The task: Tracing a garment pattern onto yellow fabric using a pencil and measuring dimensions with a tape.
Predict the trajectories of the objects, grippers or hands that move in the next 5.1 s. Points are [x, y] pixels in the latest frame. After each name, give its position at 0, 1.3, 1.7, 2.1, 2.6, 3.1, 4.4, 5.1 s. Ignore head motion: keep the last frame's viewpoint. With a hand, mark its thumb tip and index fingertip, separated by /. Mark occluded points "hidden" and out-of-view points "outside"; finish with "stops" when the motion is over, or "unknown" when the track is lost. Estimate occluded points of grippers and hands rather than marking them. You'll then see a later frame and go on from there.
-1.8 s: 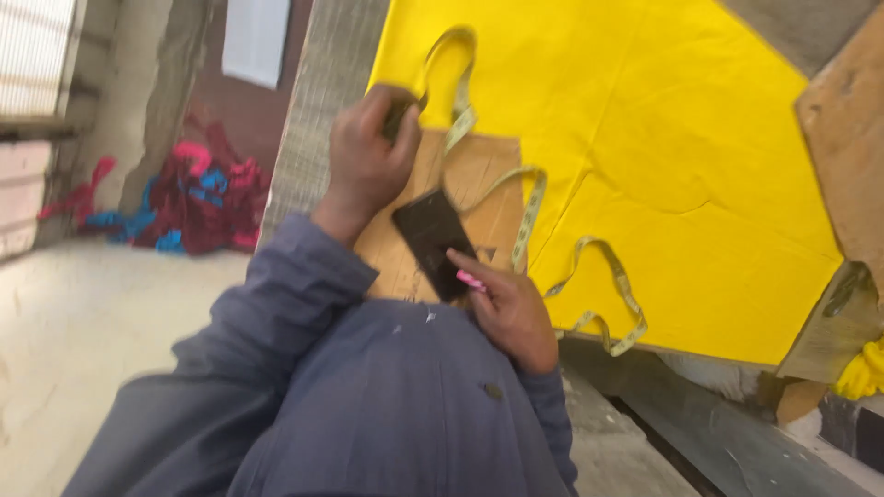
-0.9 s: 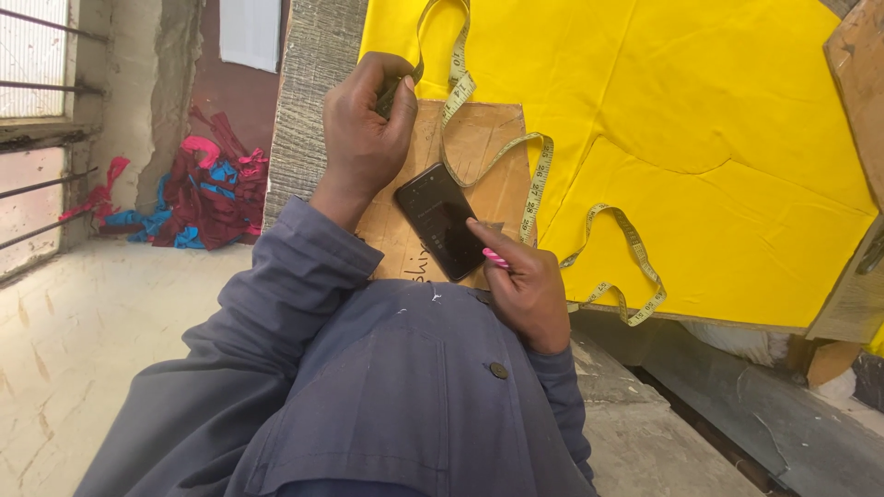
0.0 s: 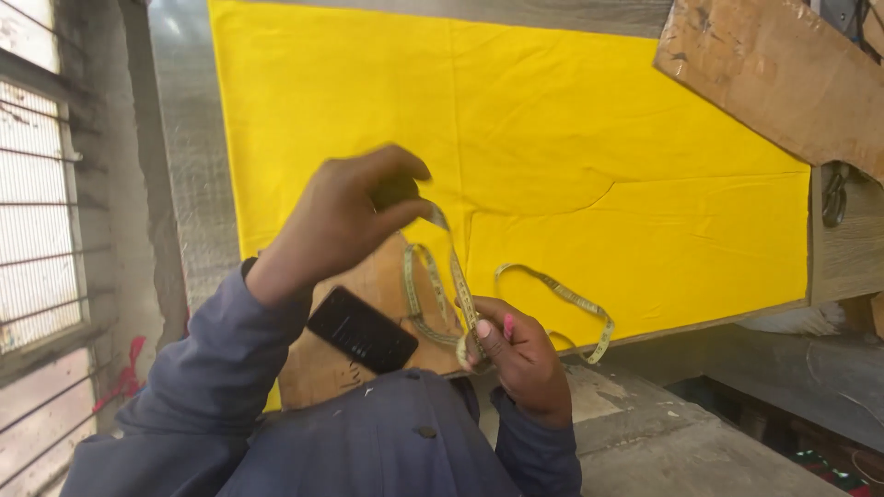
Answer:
yellow measuring tape: [467, 324] [514, 182] [502, 175] [500, 192] [496, 193] [502, 204] stops
pink striped pencil: [508, 326] [573, 199] [542, 187] [542, 184] [538, 186] [530, 197] [535, 207] [530, 225]
left hand: [434, 212]/[427, 187] [516, 11]/[503, 7] [481, 17]/outside [501, 89]/[499, 57] [494, 81]/[496, 48] [493, 61]/[490, 58] [494, 133]/[495, 63] [496, 139]/[495, 64]
right hand: [479, 323]/[452, 304] [547, 177]/[536, 171] [520, 169]/[514, 164] [516, 168]/[506, 166] [509, 172]/[499, 168] [511, 182]/[506, 184] [522, 188]/[515, 187] [521, 198]/[515, 201]

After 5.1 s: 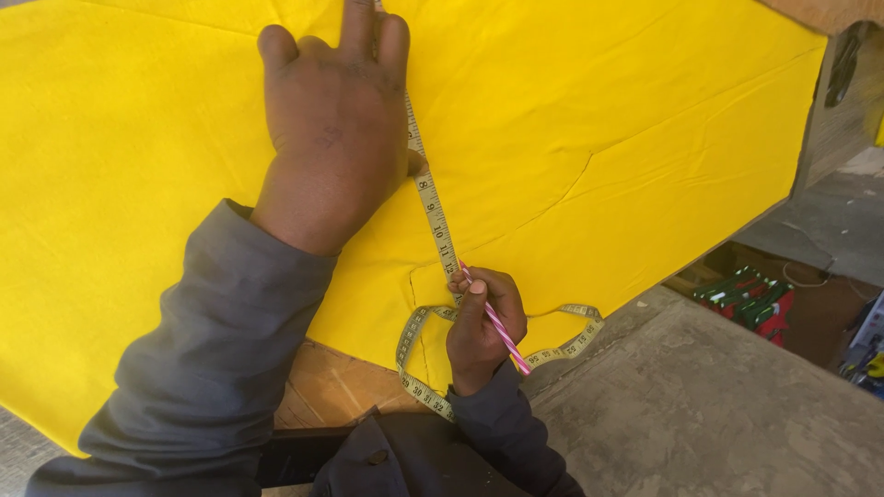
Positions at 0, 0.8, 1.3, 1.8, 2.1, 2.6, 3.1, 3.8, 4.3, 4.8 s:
yellow measuring tape: [453, 297] [459, 292] [454, 292] [451, 290] [452, 295] [456, 302] [449, 313] [404, 353] [263, 446] [218, 448]
pink striped pencil: [496, 320] [504, 313] [499, 310] [496, 310] [496, 311] [537, 299] [481, 281] [451, 340] [303, 430] [249, 427]
left hand: [417, 170]/[382, 37] [423, 170]/[396, 7] [425, 173]/[396, 17] [422, 168]/[397, 17] [424, 164]/[401, 18] [418, 167]/[381, 40] [422, 176]/[379, 32] [381, 162]/[357, 77] [122, 236]/[4, 145] [119, 243]/[30, 157]
right hand: [476, 281]/[467, 271] [476, 272]/[476, 266] [473, 271]/[473, 265] [469, 270]/[472, 264] [469, 269]/[471, 265] [518, 283]/[478, 295] [437, 301]/[456, 292] [409, 367]/[401, 350] [265, 464]/[268, 449] [210, 458]/[222, 438]

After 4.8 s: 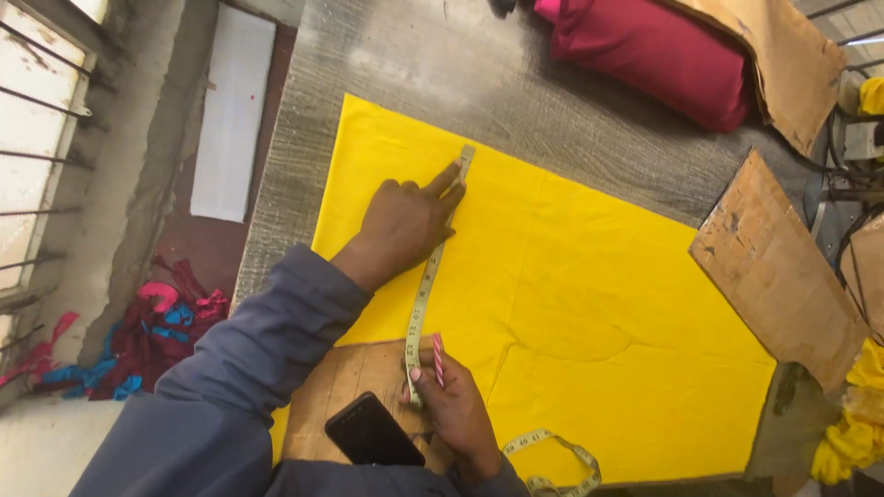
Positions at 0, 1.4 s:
left hand: [456, 231]/[463, 184] [468, 193]/[471, 151]

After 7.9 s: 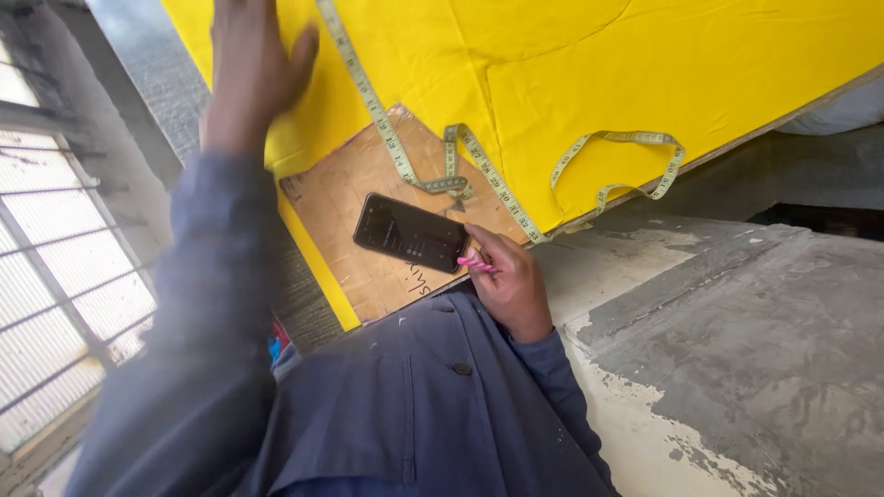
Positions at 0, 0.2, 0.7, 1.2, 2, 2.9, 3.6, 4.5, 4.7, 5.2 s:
pink striped pencil: [475, 264] [476, 266] [446, 286] [420, 295] [411, 321] [428, 300] [403, 292] [398, 292] [395, 289] [411, 273]
black smartphone: [410, 233] [410, 231] [395, 245] [381, 254] stops
left hand: [313, 59]/outside [320, 201]/[282, 155] [356, 263]/[328, 232] [330, 269]/[311, 248] [328, 292]/[312, 268] [318, 295]/[310, 275] [317, 298]/[308, 279] stops
right hand: [473, 256]/[465, 223] [465, 265]/[470, 227] [430, 301]/[439, 252] [408, 302]/[403, 259] [387, 313]/[368, 303] [406, 289]/[391, 283] [390, 290]/[367, 264] [388, 293]/[364, 269] [387, 291]/[359, 265] [400, 280]/[371, 253]

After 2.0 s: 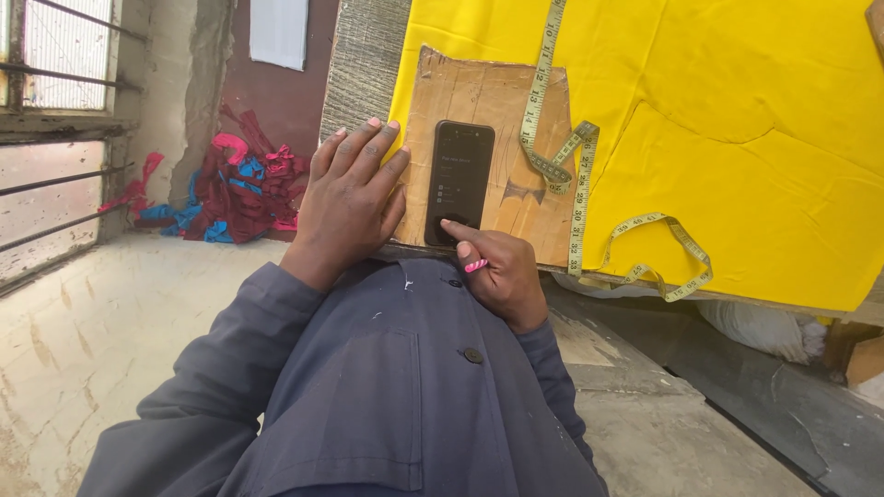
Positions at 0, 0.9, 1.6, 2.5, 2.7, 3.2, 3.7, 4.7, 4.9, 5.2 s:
pink striped pencil: [477, 265] [492, 257] [483, 234] [480, 231] [479, 226] [499, 223] [490, 221] stops
right hand: [463, 242]/[440, 222] [484, 234]/[463, 220] [475, 224]/[466, 186] [472, 225]/[462, 188] [471, 222]/[462, 181] [484, 222]/[474, 179] [480, 220]/[467, 186] [481, 218]/[471, 182] stops

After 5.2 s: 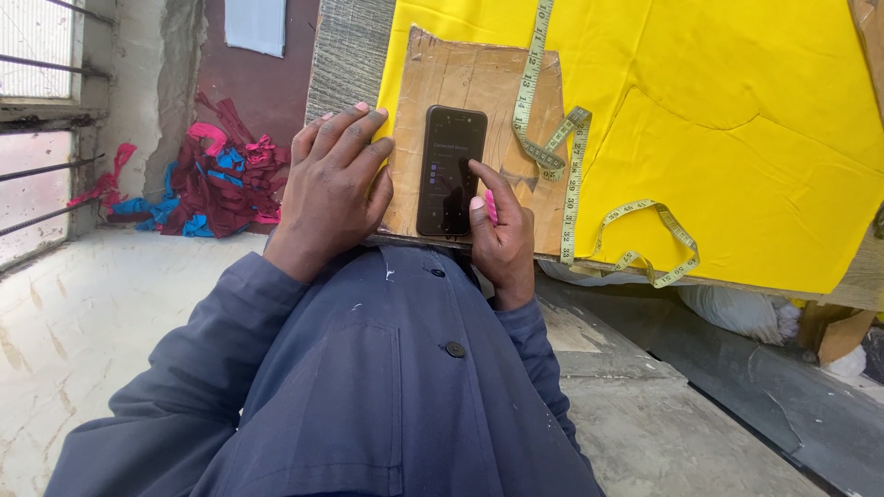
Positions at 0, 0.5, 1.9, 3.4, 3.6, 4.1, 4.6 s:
pink striped pencil: [490, 206] [491, 206] [503, 239] [511, 235] [507, 234] [495, 248] [479, 243]
right hand: [479, 203]/[470, 163] [479, 203]/[471, 163] [485, 215]/[460, 212] [483, 212]/[458, 217] [483, 212]/[458, 222] [478, 216]/[456, 221] [472, 215]/[464, 175]

